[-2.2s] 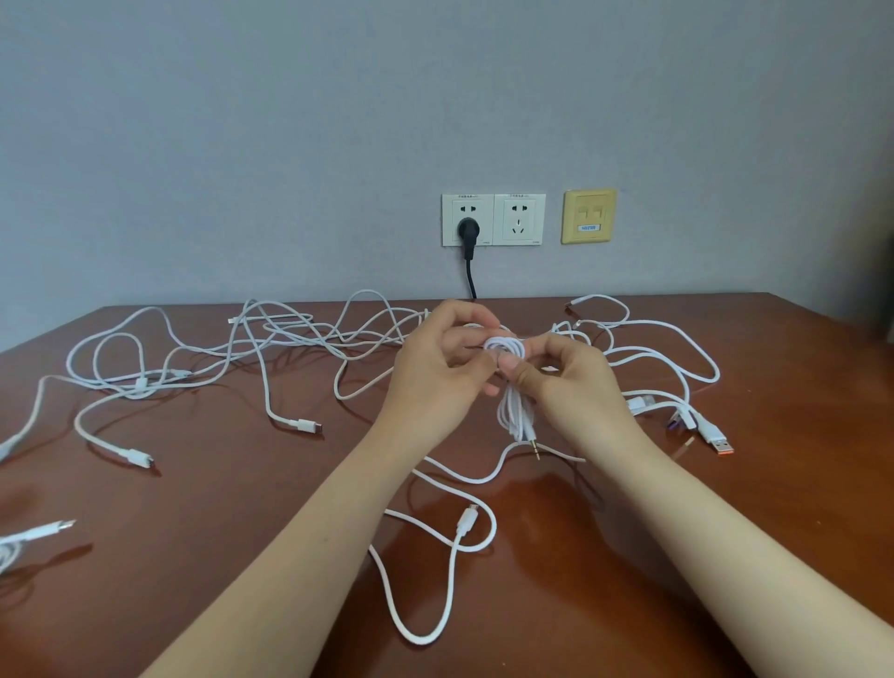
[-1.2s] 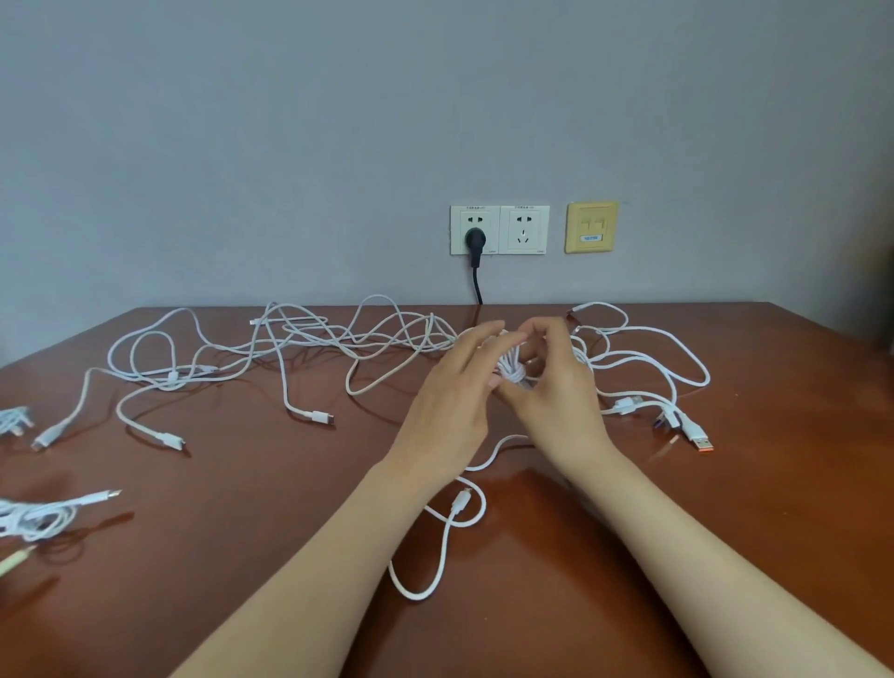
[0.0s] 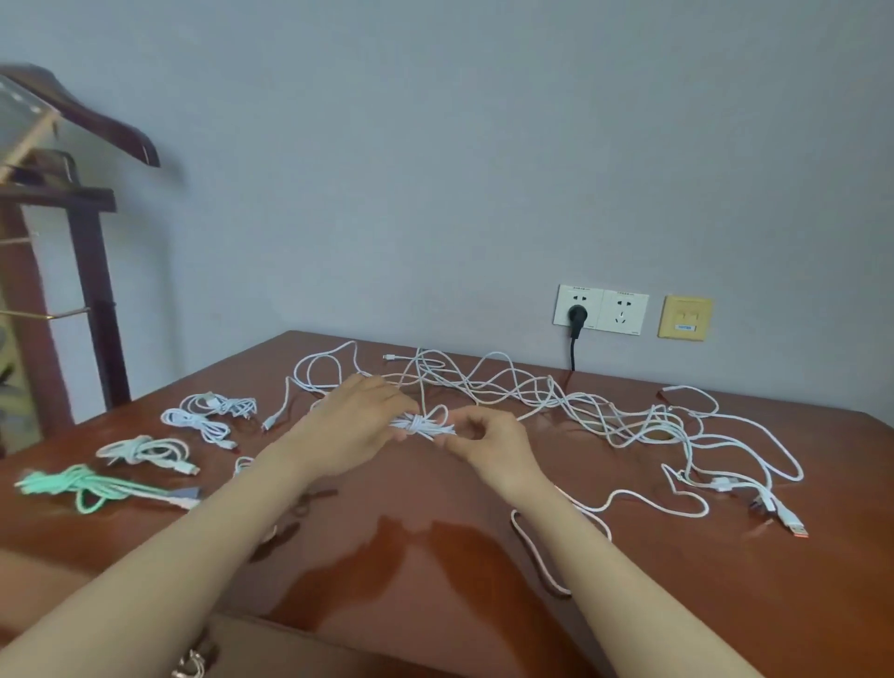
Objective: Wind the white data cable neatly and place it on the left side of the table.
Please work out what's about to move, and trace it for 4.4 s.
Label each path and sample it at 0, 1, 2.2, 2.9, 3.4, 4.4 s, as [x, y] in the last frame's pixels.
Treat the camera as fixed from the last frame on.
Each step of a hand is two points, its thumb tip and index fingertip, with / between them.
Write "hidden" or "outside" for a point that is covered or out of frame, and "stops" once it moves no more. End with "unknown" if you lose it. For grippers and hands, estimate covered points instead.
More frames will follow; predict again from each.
white cable with metal plug: [423, 425] [312, 464] [303, 465] stops
white data cable with tie: [601, 512] [601, 512] [600, 514] [595, 467] [594, 453] [619, 498]
left hand: [399, 446]/[407, 421] [285, 450]/[320, 433] [590, 530]/[593, 526] [569, 461]/[583, 460] [580, 462]/[589, 468] [594, 429]/[621, 434]
right hand: [433, 438]/[434, 424] [338, 467]/[336, 436] [622, 494]/[592, 456] [605, 473]/[606, 480] [604, 450]/[608, 430] [603, 438]/[612, 438]

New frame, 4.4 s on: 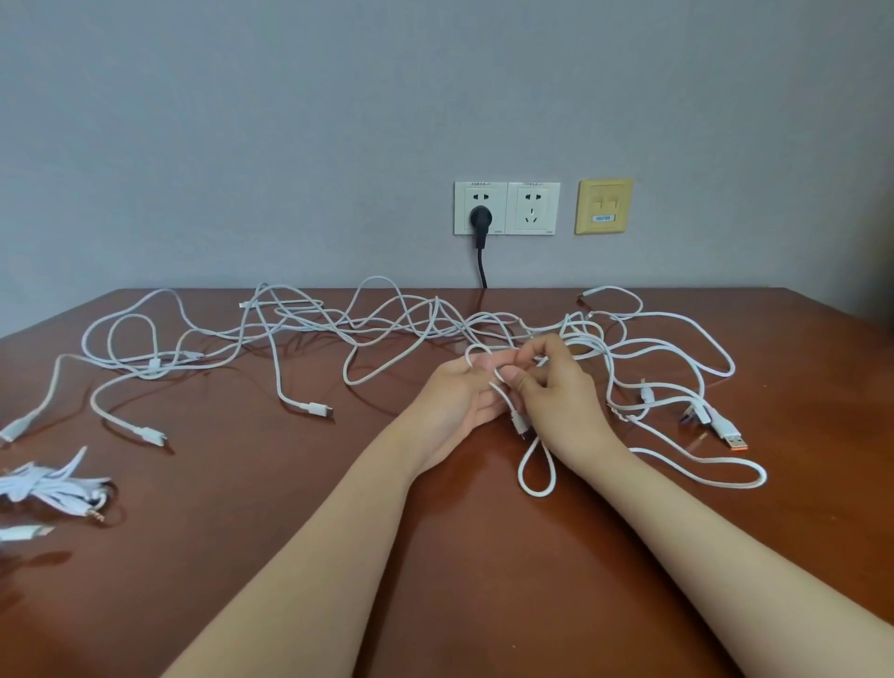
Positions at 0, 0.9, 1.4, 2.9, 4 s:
white data cable with tie: [528, 440] [487, 398] [478, 414] [508, 395] [475, 375]
left hand: [492, 357]/[527, 356] [459, 340]/[488, 355] [444, 356]/[465, 359] [524, 360]/[523, 392] [462, 337]/[487, 360]
right hand: [505, 365]/[514, 364] [499, 396]/[504, 419] [493, 434]/[476, 435] [542, 329]/[547, 340] [490, 380]/[488, 398]

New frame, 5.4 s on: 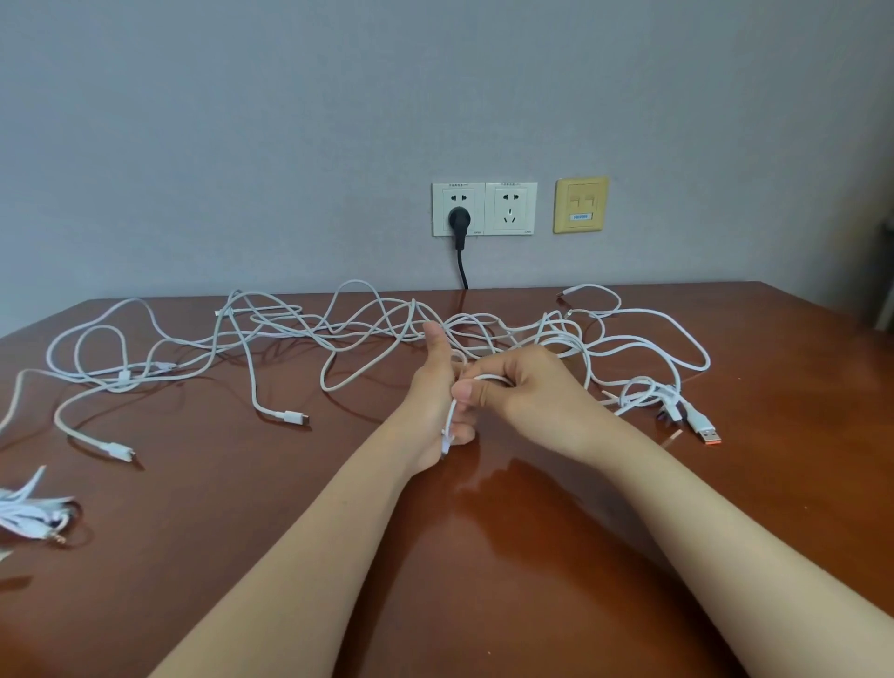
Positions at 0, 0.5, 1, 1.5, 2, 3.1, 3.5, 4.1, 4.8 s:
white data cable with tie: [455, 403] [482, 419] [479, 430] [439, 375] [442, 372] [404, 405] [438, 410] [484, 418] [451, 371]
right hand: [454, 385]/[451, 409] [508, 384]/[497, 378] [498, 387]/[508, 392] [492, 370]/[496, 387] [461, 380]/[466, 398] [474, 395]/[486, 406] [450, 378]/[452, 386] [504, 370]/[507, 374] [485, 343]/[503, 380]

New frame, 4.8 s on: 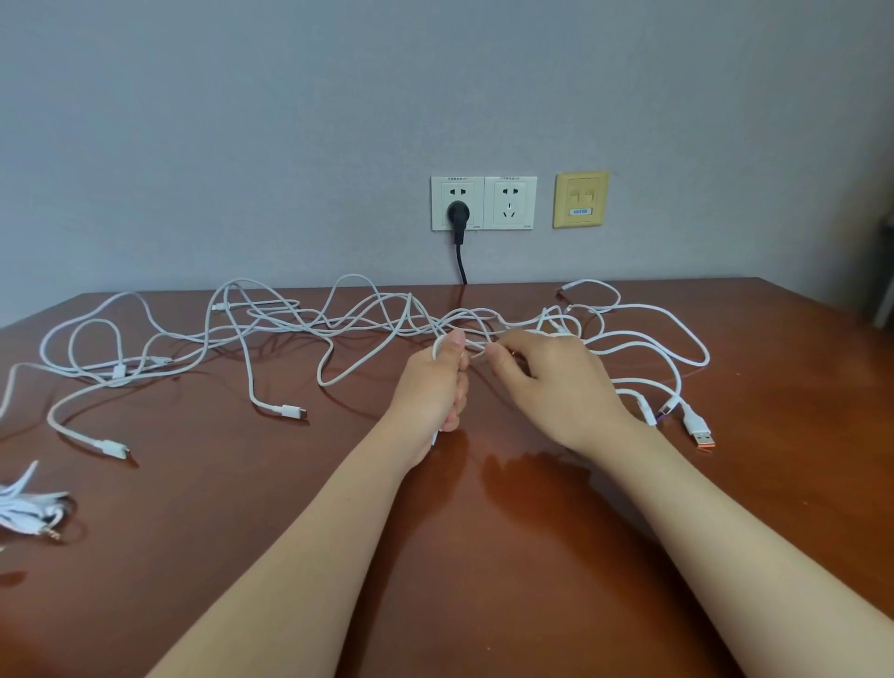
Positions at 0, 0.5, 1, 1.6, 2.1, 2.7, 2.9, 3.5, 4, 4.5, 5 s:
white data cable with tie: [450, 366] [447, 364] [472, 371] [497, 395] [524, 400] [498, 372] [531, 397] [489, 335] [488, 367] [533, 361] [479, 345]
left hand: [458, 326]/[465, 367] [445, 327]/[460, 354] [509, 348]/[498, 396] [533, 425]/[526, 402] [531, 387]/[543, 412] [477, 383]/[480, 406] [519, 399]/[519, 429] [473, 339]/[496, 363] [482, 368]/[479, 370] [520, 370]/[514, 367] [476, 344]/[470, 344]
right hand: [484, 337]/[502, 375] [487, 357]/[471, 386] [479, 331]/[487, 374] [502, 335]/[535, 380] [542, 327]/[547, 362] [526, 337]/[543, 368] [524, 332]/[522, 349] [512, 340]/[524, 370] [494, 345]/[491, 350] [531, 349]/[529, 343] [482, 358]/[486, 371]

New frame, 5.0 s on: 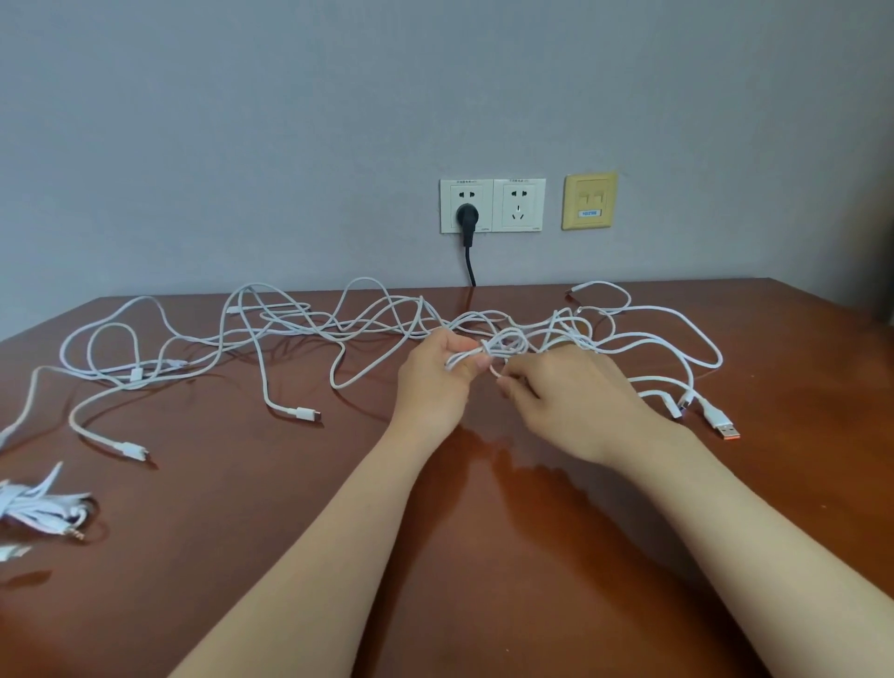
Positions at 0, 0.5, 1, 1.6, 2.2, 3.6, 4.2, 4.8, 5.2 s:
white data cable with tie: [492, 348] [525, 389] [502, 347] [496, 359] [527, 348] [508, 390] [509, 392] [512, 400] [495, 396]
left hand: [488, 346]/[483, 347] [506, 390]/[517, 387] [487, 355]/[493, 348] [477, 364]/[484, 357] [506, 361]/[521, 353] [498, 363]/[499, 361] [496, 349]/[500, 355] [501, 351]/[508, 361] [493, 364]/[501, 385]
right hand: [495, 361]/[499, 374] [520, 354]/[518, 364] [511, 366]/[516, 386] [488, 373]/[488, 362] [519, 316]/[548, 340] [491, 361]/[509, 363] [495, 369]/[504, 369] [499, 373]/[508, 380] [499, 374]/[490, 375]

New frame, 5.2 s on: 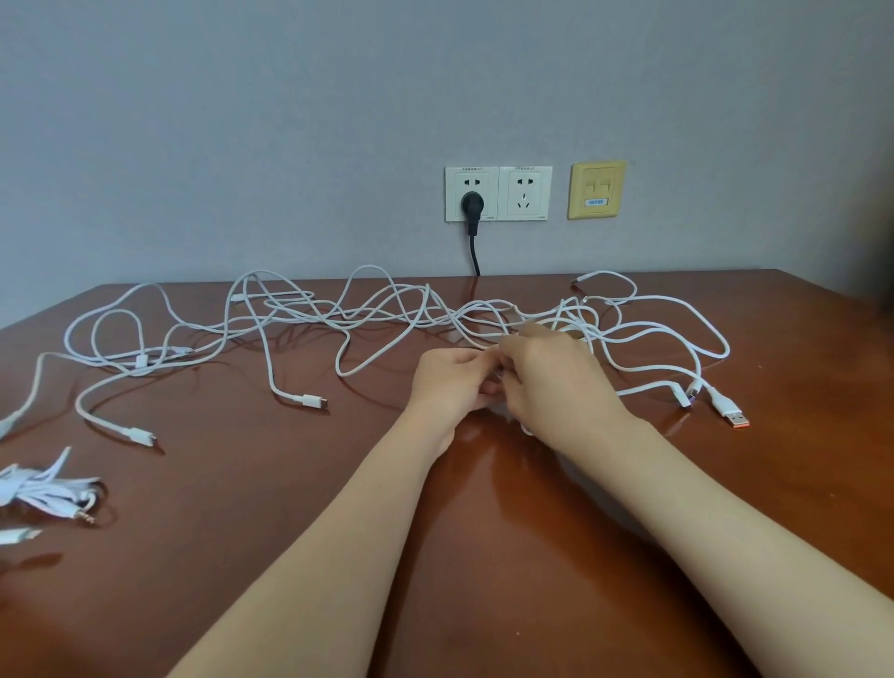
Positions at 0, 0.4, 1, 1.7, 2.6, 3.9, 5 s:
white data cable with tie: [503, 384] [494, 382] [521, 395] [525, 390] [500, 383] [148, 413] [132, 425]
long white data cable: [149, 368] [149, 368] [149, 368] [149, 368] [149, 368] [149, 368] [201, 340]
left hand: [500, 352]/[508, 373] [487, 387]/[511, 392] [499, 345]/[510, 356] [494, 344]/[519, 340] [474, 348]/[483, 353] [115, 402]/[149, 381] [85, 409]/[121, 393]
right hand: [507, 362]/[497, 363] [508, 378]/[485, 353] [497, 367]/[502, 386] [499, 358]/[508, 369] [475, 364]/[498, 367] [164, 436]/[148, 418] [252, 369]/[254, 380]

